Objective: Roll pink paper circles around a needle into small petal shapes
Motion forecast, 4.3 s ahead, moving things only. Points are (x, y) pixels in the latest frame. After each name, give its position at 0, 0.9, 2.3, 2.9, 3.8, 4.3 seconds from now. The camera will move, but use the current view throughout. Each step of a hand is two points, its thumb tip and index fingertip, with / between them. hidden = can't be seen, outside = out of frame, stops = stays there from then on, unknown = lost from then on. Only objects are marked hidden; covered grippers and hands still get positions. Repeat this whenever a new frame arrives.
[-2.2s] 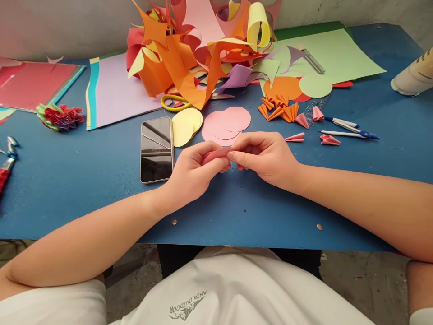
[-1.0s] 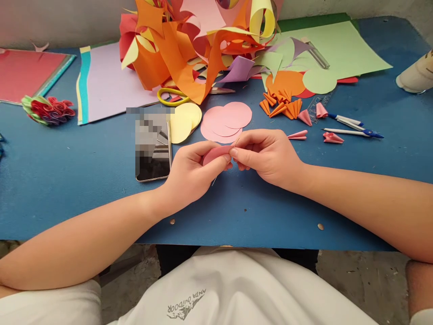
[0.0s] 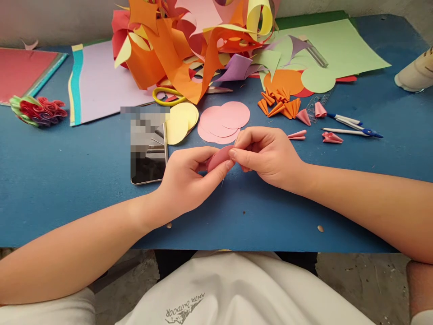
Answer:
thin metal needle: (224, 178) (227, 169) hidden (223, 172) (226, 177) (227, 180)
right hand: (225, 162)/(241, 160) (222, 161)/(232, 159) (221, 165)/(234, 161) (223, 163)/(238, 160) (223, 167)/(235, 161) (224, 174)/(241, 164)

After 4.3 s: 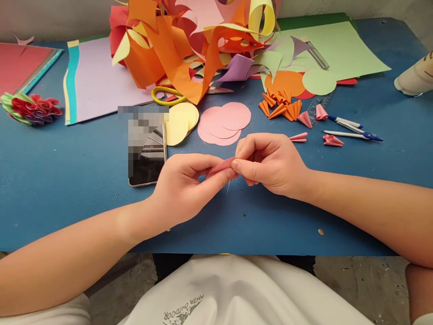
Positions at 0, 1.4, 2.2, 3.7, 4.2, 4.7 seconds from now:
pink paper circle: (221, 166) (218, 161) (218, 161) (216, 164) (219, 167) (209, 150)
thin metal needle: (229, 183) (228, 177) (222, 184) (217, 190) (223, 189) (221, 166)
left hand: (236, 173)/(236, 177) (232, 166)/(230, 177) (229, 165)/(227, 177) (230, 167)/(226, 178) (231, 171)/(231, 184) (234, 154)/(213, 168)
right hand: (226, 178)/(243, 168) (224, 168)/(229, 164) (224, 165)/(232, 161) (221, 170)/(230, 166) (224, 179)/(239, 170) (218, 172)/(231, 169)

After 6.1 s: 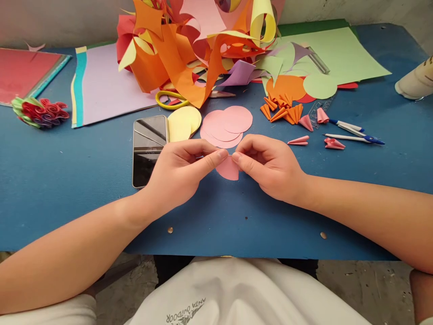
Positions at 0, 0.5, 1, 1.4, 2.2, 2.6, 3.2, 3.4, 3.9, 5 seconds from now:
pink paper circle: (228, 167) (229, 169) (225, 180) (226, 180) (228, 185) (227, 186) (228, 193) (230, 194) (233, 203) (229, 192)
thin metal needle: hidden hidden hidden (211, 158) (244, 179) (247, 182) (258, 192) (262, 195) (264, 199) hidden
left hand: (233, 156)/(229, 166) (227, 156)/(224, 162) (221, 162)/(220, 171) (226, 166)/(223, 171) (227, 169)/(228, 174) (226, 169)/(226, 178) (226, 181)/(229, 186) (228, 183)/(230, 186) (228, 191)/(233, 194) (230, 179)/(233, 179)
right hand: (232, 157)/(238, 165) (231, 159)/(234, 168) (228, 168)/(232, 178) (229, 169)/(232, 177) (229, 173)/(233, 181) (228, 179)/(233, 184) (231, 189)/(238, 193) (232, 189)/(240, 194) (240, 195)/(243, 200) (233, 184)/(237, 188)

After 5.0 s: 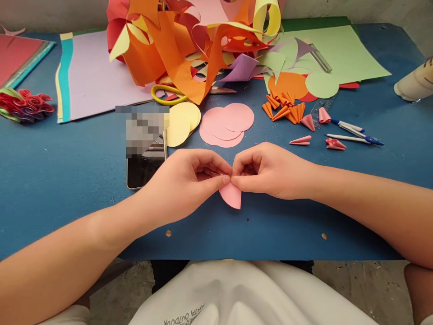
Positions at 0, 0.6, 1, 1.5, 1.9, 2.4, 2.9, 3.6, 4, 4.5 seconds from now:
pink paper circle: (231, 194) (223, 161) (222, 157) (221, 164) (219, 165) (219, 168) (221, 168) (221, 162) (222, 161) (224, 165)
thin metal needle: hidden (238, 177) (228, 181) hidden hidden hidden hidden hidden hidden hidden
left hand: (233, 180)/(235, 180) (241, 173)/(229, 172) (242, 173)/(228, 176) (239, 175)/(234, 180) (233, 169)/(231, 184) (232, 169)/(206, 191) (231, 171)/(207, 190) (228, 166)/(224, 184) (227, 168)/(217, 186) (233, 170)/(229, 189)
right hand: (235, 185)/(239, 190) (228, 170)/(233, 166) (225, 163)/(236, 161) (228, 168)/(239, 167) (228, 165)/(233, 168) (229, 177)/(239, 168) (234, 170)/(237, 169) (232, 162)/(234, 162) (233, 161)/(238, 167) (234, 171)/(244, 172)

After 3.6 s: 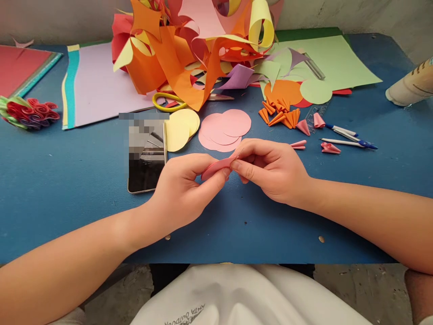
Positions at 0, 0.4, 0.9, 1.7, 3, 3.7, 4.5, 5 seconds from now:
left hand: (225, 171)/(222, 187) (225, 172)/(215, 190) (231, 175)/(226, 192) (232, 180)/(222, 196) (233, 174)/(232, 185) (229, 180)/(237, 186) (233, 175)/(218, 192) (226, 174)/(225, 185)
right hand: (230, 167)/(231, 166) (230, 166)/(235, 172) (231, 175)/(241, 176) (236, 174)/(241, 177) (225, 174)/(237, 173) (229, 185)/(242, 179) (230, 174)/(241, 172) (228, 174)/(240, 174)

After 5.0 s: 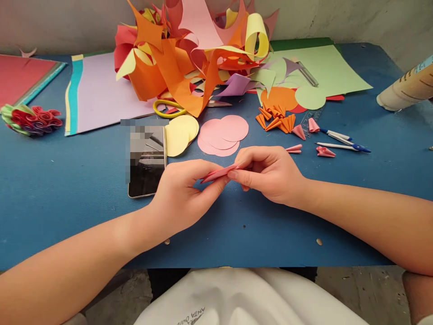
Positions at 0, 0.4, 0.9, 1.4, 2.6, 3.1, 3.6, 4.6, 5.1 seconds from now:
left hand: (224, 178)/(224, 189) (223, 181)/(224, 193) (222, 178)/(223, 189) (223, 180)/(225, 189) (224, 181)/(206, 199) (231, 183)/(222, 190) (233, 183)/(221, 191) (234, 184)/(217, 192) (230, 184)/(218, 201)
right hand: (226, 179)/(238, 178) (227, 184)/(237, 183) (231, 177)/(232, 177) (230, 178)/(230, 179) (227, 184)/(234, 178) (232, 177)/(237, 178) (229, 179)/(235, 180) (229, 188)/(239, 183) (226, 193)/(247, 182)

